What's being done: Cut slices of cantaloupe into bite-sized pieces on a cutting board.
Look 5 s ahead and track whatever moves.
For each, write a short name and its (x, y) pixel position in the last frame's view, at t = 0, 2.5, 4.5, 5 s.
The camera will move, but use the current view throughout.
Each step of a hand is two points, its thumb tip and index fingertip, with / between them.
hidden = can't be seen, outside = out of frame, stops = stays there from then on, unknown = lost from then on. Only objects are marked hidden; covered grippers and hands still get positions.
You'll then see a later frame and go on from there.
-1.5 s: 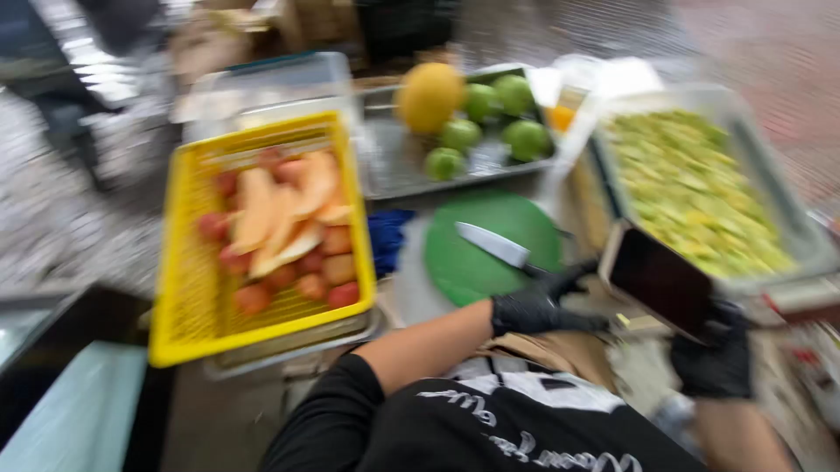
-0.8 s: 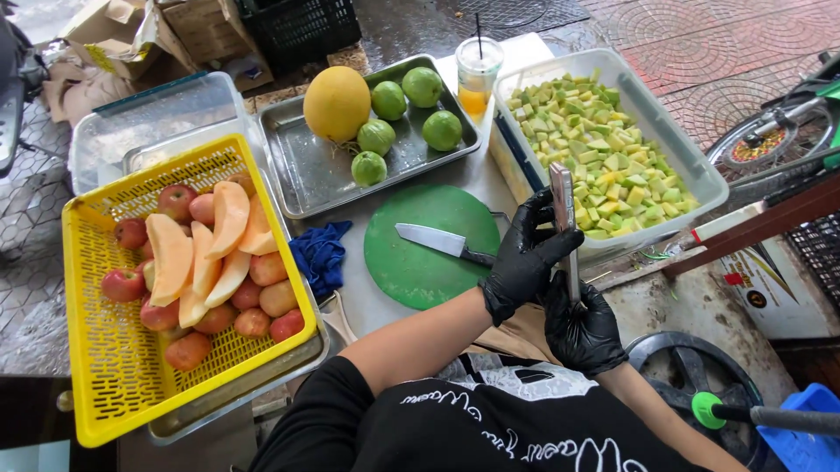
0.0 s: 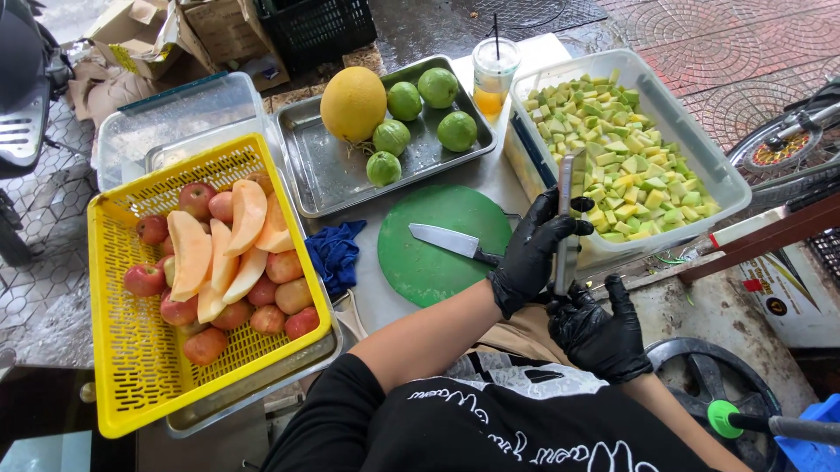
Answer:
smartphone: (567, 220) (575, 239) (547, 235) hidden
left hand: (572, 223)/(577, 184) (574, 279)/(563, 228) (559, 265)/(540, 228) (519, 336)/(515, 327)

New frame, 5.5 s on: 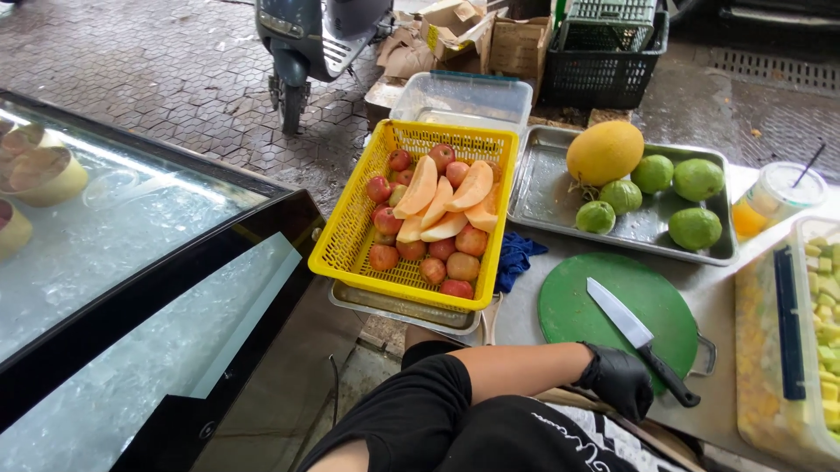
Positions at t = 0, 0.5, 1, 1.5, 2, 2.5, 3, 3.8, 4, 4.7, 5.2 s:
black-handled kitchen knife: (633, 330) (633, 330) (614, 311) (657, 322) (657, 318) (707, 323) (663, 320) (621, 321) (617, 310) (605, 275) (665, 285)
peeled cantaloupe slice: (472, 186) (472, 186) (465, 169) (455, 161) (471, 146) (612, 241) (621, 228) (633, 279) (630, 287) (614, 290) (589, 265)
left hand: (634, 421)/(636, 416) (602, 373)/(606, 367) (470, 179)/(456, 161) (463, 180)/(445, 164) (480, 153)/(487, 167) (584, 190)/(612, 190) (613, 195)/(603, 182) (601, 212)/(627, 221) (611, 220)/(624, 223) (612, 326)/(606, 322) (565, 303)/(564, 277)
right hand: outside/(731, 448) (646, 414)/(656, 409) (638, 381)/(638, 340) (653, 385)/(648, 361) (658, 376)/(643, 359) (696, 377)/(659, 381) (670, 380)/(656, 338) (627, 363)/(625, 329) (624, 353)/(624, 319) (630, 336)/(655, 288) (662, 335)/(694, 304)

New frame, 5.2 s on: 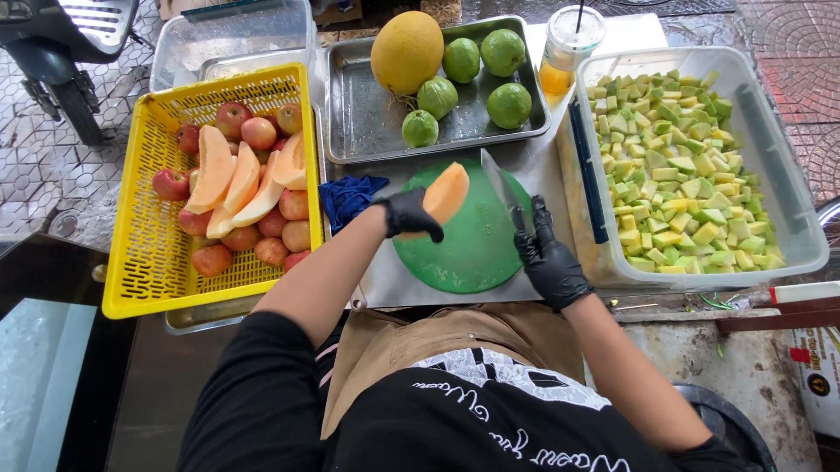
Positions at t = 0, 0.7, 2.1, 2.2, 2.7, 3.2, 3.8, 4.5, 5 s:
black-handled kitchen knife: (505, 197) (523, 225) (478, 219) (478, 221) (483, 204) (472, 208) (461, 216) (447, 237) (442, 243)
peeled cantaloupe slice: (444, 197) (474, 207) (467, 218) (465, 221) stops
left hand: (437, 240)/(433, 212) (463, 221)/(466, 190) (455, 241)/(448, 212) (454, 243)/(447, 213) (451, 247)/(441, 214) (449, 251)/(436, 219) (448, 256)/(431, 226) (440, 265)/(424, 250) (440, 267)/(424, 262)
right hand: (522, 240)/(541, 201) (537, 259)/(535, 239) (501, 257)/(483, 222) (499, 254)/(479, 216) (506, 245)/(491, 205) (500, 254)/(484, 212) (491, 259)/(471, 223) (479, 273)/(456, 240) (480, 283)/(455, 246)

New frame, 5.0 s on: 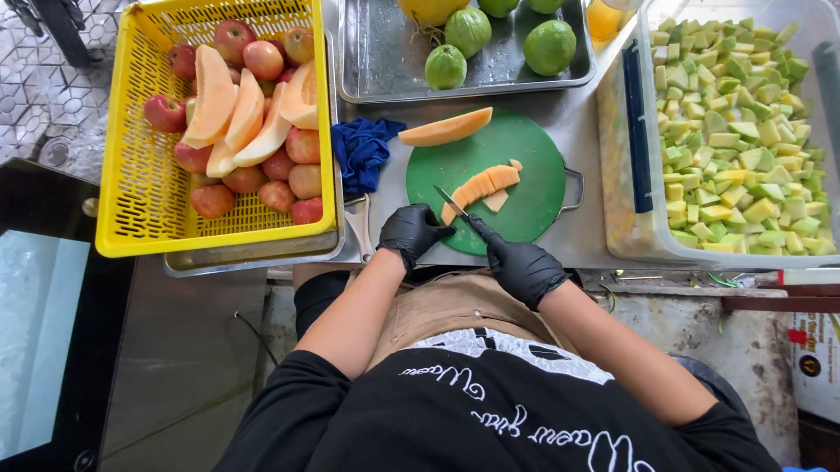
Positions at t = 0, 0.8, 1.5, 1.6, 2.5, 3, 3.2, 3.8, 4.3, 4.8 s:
black-handled kitchen knife: (458, 210) (496, 235) (693, 101) (730, 98) (530, 224) (637, 137) (758, 106) (567, 211) (594, 179) (652, 195)
peeled cantaloupe slice: (478, 187) (489, 179) (685, 24) (704, 28) (672, 34) stops
left hand: (454, 234)/(435, 228) (486, 187)/(485, 163) (752, 18)/outside (758, 27)/(772, 2) (545, 190)/(541, 155) (677, 80)/(687, 43) (777, 52)/(792, 18) (491, 192)/(485, 168) (609, 133)/(613, 91) (625, 60)/(610, 40)
right hand: (496, 255)/(472, 214) (514, 247)/(504, 221) (707, 109)/(719, 79) (736, 116)/(753, 94) (539, 234)/(540, 205) (639, 151)/(656, 117) (755, 133)/(774, 115) (580, 238)/(579, 207) (604, 193)/(613, 159) (661, 239)/(670, 197)

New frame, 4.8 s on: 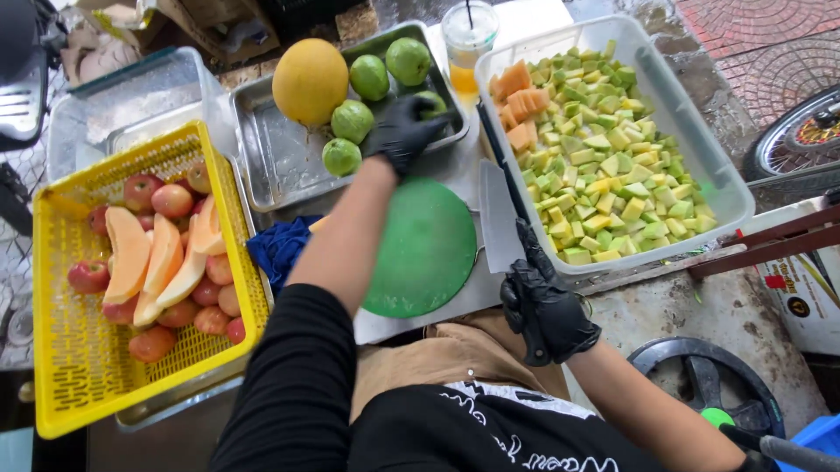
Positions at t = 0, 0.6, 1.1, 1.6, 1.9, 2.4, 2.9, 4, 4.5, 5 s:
black-handled kitchen knife: (500, 229) (426, 243) (401, 243) (390, 242) (387, 245) (381, 256) (364, 255) (353, 275) (364, 300) (382, 296)
peeled cantaloupe strip: (319, 224) (377, 237) (379, 250) (367, 263) (369, 263) (367, 262) (368, 260) (372, 259) (376, 251) (376, 251)
left hand: (449, 121)/(437, 105) (362, 263)/(378, 227) (375, 275)/(380, 242) (369, 287)/(353, 256) (369, 291)/(347, 260) (369, 302)/(346, 269) (367, 308)/(347, 283) (362, 309)/(340, 302) (357, 302)/(336, 301) (370, 295)/(344, 277)
right hand: (517, 268)/(519, 226) (452, 284)/(440, 243) (434, 276)/(410, 244) (425, 280)/(402, 244) (423, 278)/(398, 246) (420, 289)/(393, 257) (406, 292)/(379, 258) (401, 313)/(370, 276) (410, 333)/(381, 299) (416, 321)/(394, 288)

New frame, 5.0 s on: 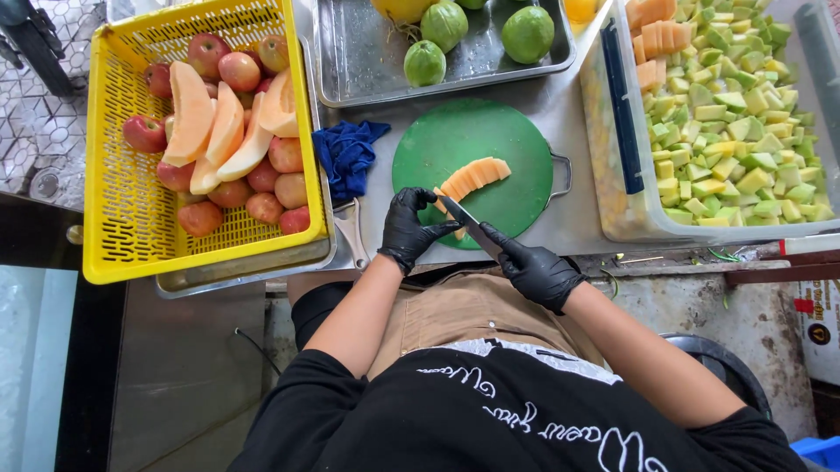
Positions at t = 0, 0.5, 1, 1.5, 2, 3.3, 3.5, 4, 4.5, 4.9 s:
black-handled kitchen knife: (471, 227) (524, 254) (476, 223) (651, 152) (657, 191) (510, 198) (595, 162) (715, 215) (739, 132) (735, 129)
peeled cantaloupe strip: (471, 177) (471, 177) (476, 173) (702, 60) (705, 72) (687, 67) stops
left hand: (456, 224)/(432, 200) (482, 233)/(454, 161) (474, 188)/(465, 154) (705, 89)/(745, 38) (694, 97)/(722, 47) (524, 152)/(516, 131) (635, 113)/(641, 76) (714, 105)/(750, 59) (687, 141)/(686, 98) (686, 157)/(671, 118)
right hand: (502, 260)/(486, 222) (545, 274)/(535, 243) (485, 230)/(479, 204) (662, 155)/(676, 118) (664, 233)/(669, 199) (512, 204)/(520, 172) (589, 175)/(606, 140) (717, 256)/(724, 218) (759, 165)/(759, 136) (765, 158)/(753, 129)

